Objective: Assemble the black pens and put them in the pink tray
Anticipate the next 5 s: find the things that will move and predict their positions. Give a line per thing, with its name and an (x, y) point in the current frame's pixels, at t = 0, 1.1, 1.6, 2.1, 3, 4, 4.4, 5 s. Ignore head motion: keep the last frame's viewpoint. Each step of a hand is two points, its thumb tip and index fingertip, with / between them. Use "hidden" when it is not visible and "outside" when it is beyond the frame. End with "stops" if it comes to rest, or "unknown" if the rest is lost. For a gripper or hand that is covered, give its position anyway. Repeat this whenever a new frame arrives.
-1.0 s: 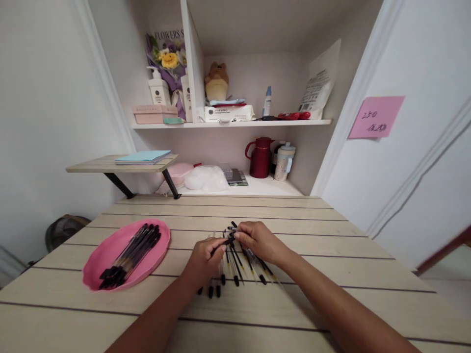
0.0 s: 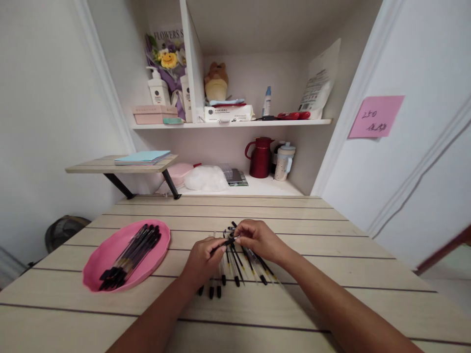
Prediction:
black gel pen: (220, 246) (211, 229) (223, 237) (224, 240) (226, 238) (224, 241) (200, 218) hidden
clear and black pen cap: hidden hidden (275, 244) (275, 245) (243, 216) (236, 227) (210, 207) hidden
left hand: (225, 249)/(234, 242) (213, 233)/(216, 224) (223, 244)/(228, 241) (224, 244)/(228, 243) (225, 245)/(228, 239) (226, 248)/(229, 242) (197, 228)/(198, 222) (146, 256)/(147, 258)
right hand: (238, 242)/(236, 239) (281, 255)/(284, 256) (285, 254)/(284, 256) (283, 260)/(278, 252) (241, 217)/(241, 212) (233, 228)/(232, 229) (245, 216)/(243, 219) (248, 211)/(246, 216)

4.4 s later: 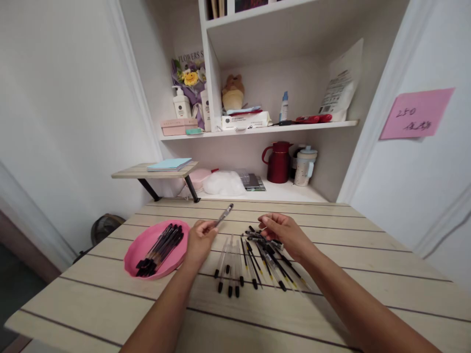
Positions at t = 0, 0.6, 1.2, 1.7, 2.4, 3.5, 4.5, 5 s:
clear pen barrel with black end: (222, 257) (222, 257) (222, 257) (222, 257) (222, 258) (220, 257) (230, 246) (231, 245)
left hand: (216, 228)/(217, 223) (172, 250)/(173, 253) (226, 249)/(228, 250) (226, 238)/(227, 241) (228, 245)/(220, 247) (225, 243)/(222, 248) (234, 234)/(231, 238) (237, 232)/(234, 236)
right hand: (262, 219)/(260, 223) (266, 214)/(264, 219) (292, 234)/(292, 237) (292, 247)/(289, 250) (266, 251)/(265, 253) (264, 230)/(265, 232) (257, 219)/(260, 221) (259, 221)/(261, 225)

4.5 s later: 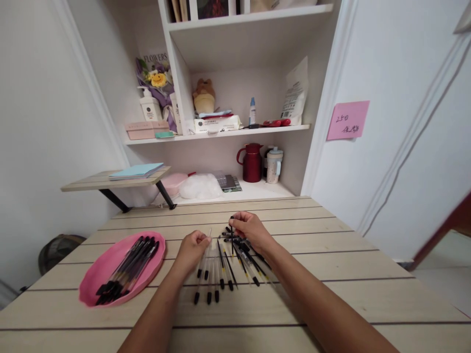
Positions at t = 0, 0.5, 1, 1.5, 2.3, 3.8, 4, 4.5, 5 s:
clear pen barrel with black end: (205, 253) (205, 252) (208, 250) (210, 248) (211, 247) (209, 246) (198, 237) (194, 239) (200, 239)
black rubber pen grip: hidden hidden (239, 222) (226, 225) (225, 229) (221, 234) (201, 216) (195, 220) (204, 223)
left hand: (210, 239)/(207, 244) (212, 236)/(209, 241) (215, 236)/(212, 242) (218, 243)/(218, 241) (218, 243)/(217, 241) (218, 244)/(220, 238) (203, 233)/(204, 225) (198, 229)/(202, 224) (203, 231)/(209, 231)
right hand: (229, 221)/(233, 223) (233, 223)/(235, 226) (237, 223)/(239, 224) (227, 221)/(227, 220) (227, 223)/(228, 225) (221, 231)/(224, 234) (229, 226)/(229, 226) (234, 229)/(232, 232) (256, 237)/(258, 241)

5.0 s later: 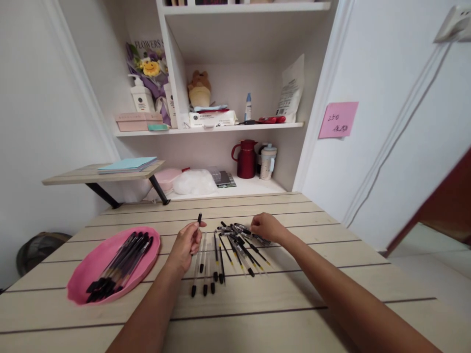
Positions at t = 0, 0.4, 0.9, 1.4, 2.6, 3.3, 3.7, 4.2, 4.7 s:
clear pen barrel with black end: (197, 233) (200, 235) (199, 237) (200, 238) (209, 238) (195, 237) (197, 237) (205, 238) (208, 237)
black rubber pen grip: (199, 218) (203, 219) (202, 219) (205, 222) (214, 224) (196, 219) (198, 220) (212, 226) (215, 227)
black ink refill: hidden hidden hidden (223, 244) (221, 207) (196, 213) (198, 214) (215, 221) hidden
left hand: (199, 225)/(205, 226) (203, 227)/(208, 227) (202, 226)/(207, 226) (203, 228)/(210, 228) (213, 231)/(217, 235) (196, 224)/(203, 225) (198, 225)/(205, 225) (211, 231)/(215, 238) (213, 233)/(217, 238)
right hand: (251, 231)/(253, 234) (261, 249)/(261, 247) (253, 253)/(251, 255) (232, 251)/(231, 250) (216, 216)/(216, 216) (220, 228)/(216, 229) (218, 229)/(215, 230) (222, 221)/(222, 221) (224, 223)/(219, 222)

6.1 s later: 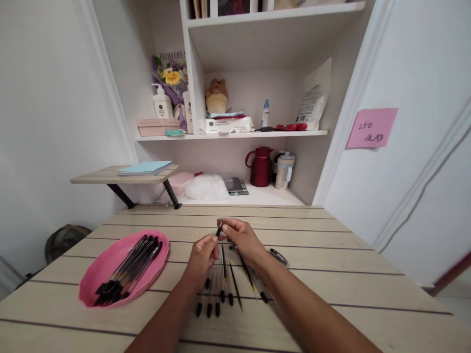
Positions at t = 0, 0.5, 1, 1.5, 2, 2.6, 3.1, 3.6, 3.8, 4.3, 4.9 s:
clear pen barrel with black end: (214, 244) (215, 245) (218, 249) (218, 249) (220, 252) (219, 251) (218, 245) (219, 248) stops
left hand: (217, 237)/(221, 242) (220, 239)/(221, 252) (222, 239)/(227, 247) (221, 239)/(223, 251) (221, 242)/(221, 264) (221, 240)/(224, 251) (224, 241)/(225, 241) (222, 240)/(225, 246) (221, 240)/(223, 247) (224, 242)/(227, 249) (224, 241)/(227, 250)
right hand: (222, 227)/(218, 222) (222, 226)/(221, 228) (224, 226)/(221, 227) (222, 227)/(218, 222) (227, 228)/(220, 229) (227, 225)/(219, 227) (222, 226)/(225, 230) (224, 224)/(219, 227) (224, 222)/(215, 223) (224, 227)/(226, 227) (224, 231)/(226, 230)

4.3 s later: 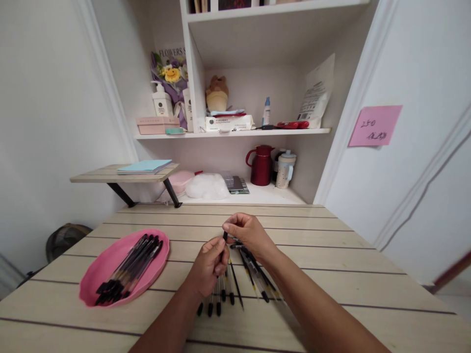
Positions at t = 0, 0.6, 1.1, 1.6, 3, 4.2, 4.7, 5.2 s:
clear pen barrel with black end: (222, 249) (222, 250) (221, 249) (221, 250) (222, 250) (236, 254) (235, 252) (175, 229)
black rubber pen grip: (225, 235) (225, 236) (224, 235) (224, 236) (226, 234) (241, 244) (240, 244) (182, 223)
clear and black pen cap: hidden hidden hidden hidden (278, 254) (251, 232) (250, 235) (184, 220)
left hand: (225, 241)/(229, 248) (225, 240)/(228, 249) (225, 240)/(226, 248) (224, 240)/(227, 247) (226, 240)/(231, 251) (240, 254)/(242, 256) (241, 255)/(242, 259) (178, 231)/(181, 235)
right hand: (225, 226)/(227, 226) (225, 230)/(227, 229) (225, 232)/(222, 227) (224, 230)/(228, 230) (285, 255)/(279, 249) (242, 235)/(244, 232) (242, 238)/(242, 234) (254, 224)/(252, 230)

